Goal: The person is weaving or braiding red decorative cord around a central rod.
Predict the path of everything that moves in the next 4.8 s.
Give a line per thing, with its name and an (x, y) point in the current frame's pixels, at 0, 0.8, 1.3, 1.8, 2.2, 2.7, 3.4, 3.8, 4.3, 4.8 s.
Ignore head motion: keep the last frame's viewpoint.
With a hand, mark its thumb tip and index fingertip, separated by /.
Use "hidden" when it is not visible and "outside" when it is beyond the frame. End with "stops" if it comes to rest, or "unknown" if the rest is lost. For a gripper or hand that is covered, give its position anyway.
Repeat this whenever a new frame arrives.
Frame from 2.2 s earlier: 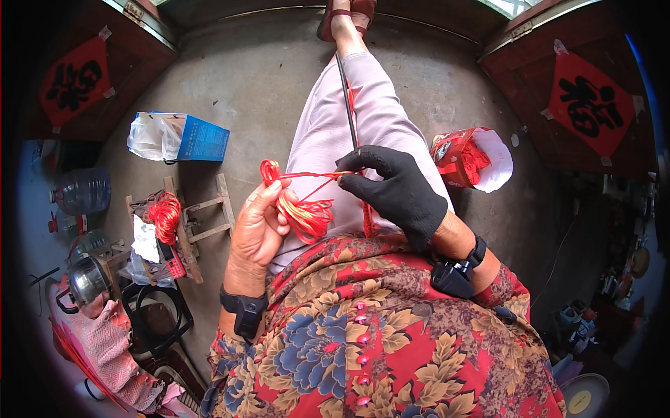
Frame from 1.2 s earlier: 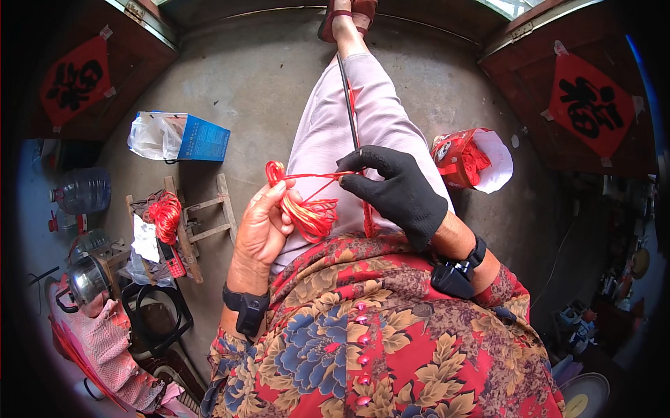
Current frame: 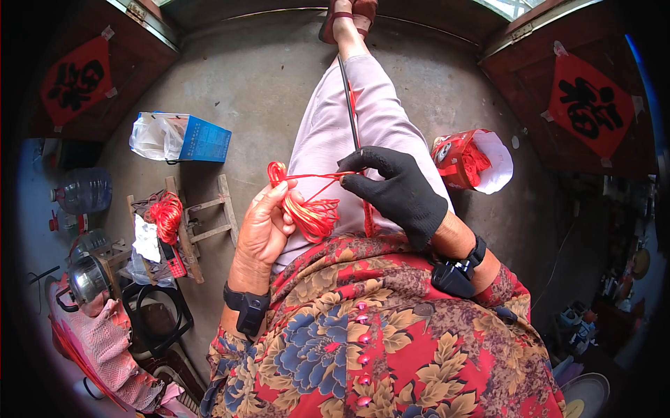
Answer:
bundle of red cord: (298, 207) (275, 207) (208, 208) (297, 187) (349, 177) (338, 172) (371, 182) (470, 153) (380, 188) (381, 187)
left hand: (278, 184)/(292, 182) (249, 181)/(271, 166) (206, 232)/(204, 205) unknown
right hand: (346, 182)/(341, 169) (370, 158)/(364, 133) (374, 153)/(374, 100) (382, 121)/(358, 140) (454, 153)/(411, 200) (485, 148)/(472, 166) (373, 194)/(371, 171) (482, 131)/(459, 115) (368, 194)/(365, 196) (370, 189)/(370, 199)

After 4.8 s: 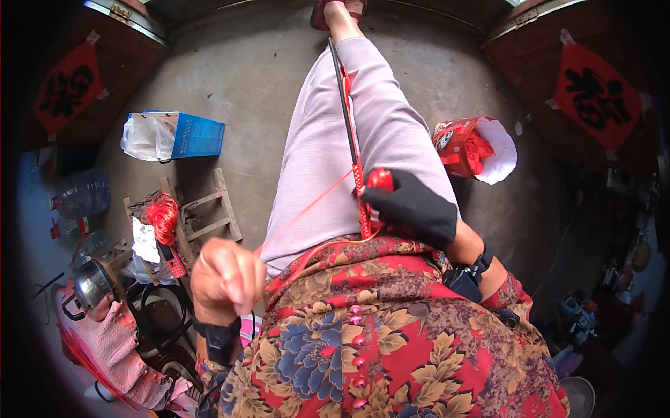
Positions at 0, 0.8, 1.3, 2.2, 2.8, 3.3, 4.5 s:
bundle of red cord: (380, 184) (345, 185) (67, 208) (300, 148) (348, 193) (371, 167) (379, 217)
black rod frame with red braiding: (352, 146) (355, 146) (355, 146) (355, 146) (355, 146) (355, 146) (330, 152)
left hand: (225, 293)/(236, 297) (335, 183)/(336, 177) (39, 206)/(48, 153) (301, 167)/(298, 152) (334, 197)/(336, 186) (344, 183)/(346, 155) (272, 284)/(277, 288)
right hand: (368, 187)/(368, 196) (373, 180)/(368, 153) (357, 142)/(345, 145) (387, 155)/(377, 155) (379, 155)/(369, 158) (391, 177)/(390, 165) (352, 201)/(348, 212)

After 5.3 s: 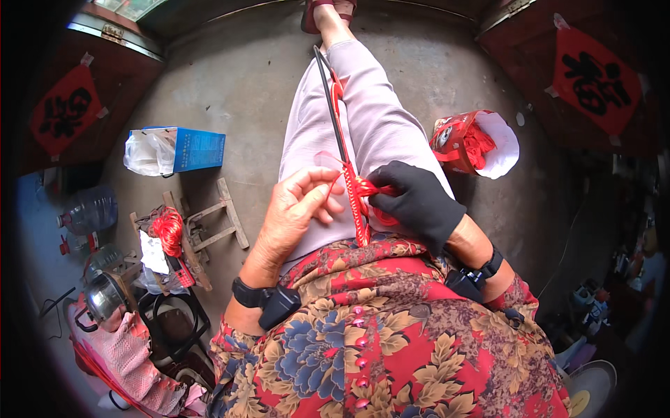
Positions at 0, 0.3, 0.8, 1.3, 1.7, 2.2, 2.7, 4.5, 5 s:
bundle of red cord: (373, 196) (347, 188) (318, 191) (275, 215) (278, 215) (300, 203) (323, 203) (327, 207) (327, 207)
left hand: (326, 186)/(334, 172) (341, 204)/(338, 179) (304, 186)/(304, 181) (245, 208)/(269, 176) (266, 218)/(277, 192) (281, 197)/(291, 183) (303, 202)/(310, 189) (306, 199)/(314, 189) (307, 200)/(316, 189)
right hand: (376, 197)/(372, 181) (355, 208)/(352, 184) (360, 181)/(362, 146) (336, 216)/(322, 183) (332, 224)/(322, 155) (340, 213)/(329, 184) (339, 221)/(329, 173) (343, 200)/(331, 169) (344, 200)/(333, 171)

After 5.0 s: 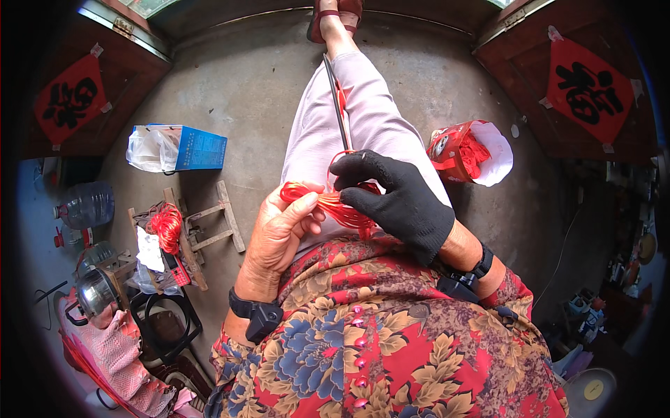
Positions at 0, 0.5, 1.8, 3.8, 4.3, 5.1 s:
left hand: (311, 195)/(320, 187) (310, 195)/(319, 186) (310, 195)/(319, 188) (307, 190)/(316, 185) (308, 189)/(315, 185) (295, 192)/(304, 187)
right hand: (347, 196)/(337, 168) (347, 195)/(337, 167) (347, 192)/(336, 167) (349, 184)/(340, 165) (351, 181)/(342, 163) (363, 175)/(354, 162)

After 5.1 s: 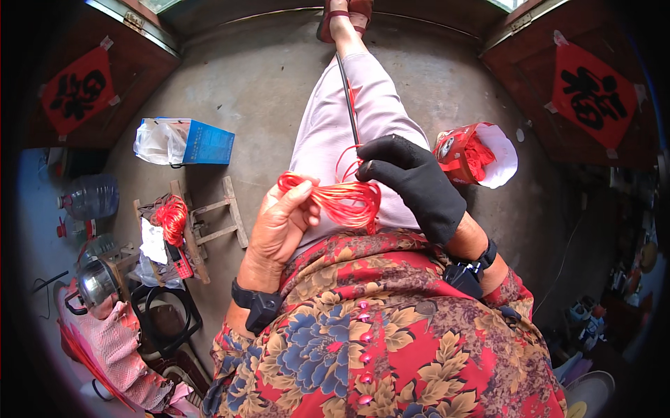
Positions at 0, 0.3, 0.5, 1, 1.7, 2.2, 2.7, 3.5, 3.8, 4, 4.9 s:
bundle of red cord: (331, 198) (250, 220) (192, 239) (224, 185) (293, 149) (335, 173) (353, 176) (419, 196) (388, 217) (388, 217) (372, 186)
left hand: (302, 186)/(311, 181) (207, 206)/(229, 190) (128, 244)/(151, 214) (208, 173)/(218, 164) (303, 157)/(298, 136) (335, 180)/(341, 161) (352, 183)/(343, 146) (261, 165)/(298, 159) (264, 238)/(276, 236) (249, 264)/(259, 267) (350, 182)/(353, 169)
right hand: (369, 170)/(361, 158) (391, 148)/(384, 136) (394, 143)/(392, 122) (386, 137)/(371, 151) (400, 134)/(397, 123) (371, 165)/(368, 148) (375, 181)/(376, 173) (390, 161)/(380, 154) (347, 200)/(350, 206) (346, 198)/(353, 205) (373, 174)/(370, 146)

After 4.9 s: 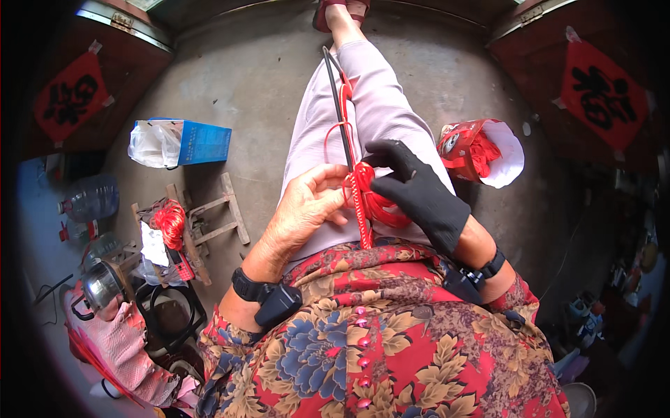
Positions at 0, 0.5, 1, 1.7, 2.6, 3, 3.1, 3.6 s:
bundle of red cord: (372, 193) (366, 198) (280, 153) (259, 173) (321, 177) (287, 157) (295, 158) (348, 203)
left hand: (349, 191)/(352, 174) (334, 194)/(337, 190) (268, 151)/(278, 140) (247, 148)/(262, 140) (349, 186)/(326, 150) (285, 165)/(282, 146) (292, 171)/(290, 154) (344, 216)/(349, 206)
right hand: (373, 183)/(370, 150) (375, 185)/(374, 135) (381, 151)/(393, 109) (385, 168)/(381, 148) (422, 172)/(412, 185) (382, 158)/(374, 161) (369, 168)/(364, 179) (369, 221)/(372, 203)

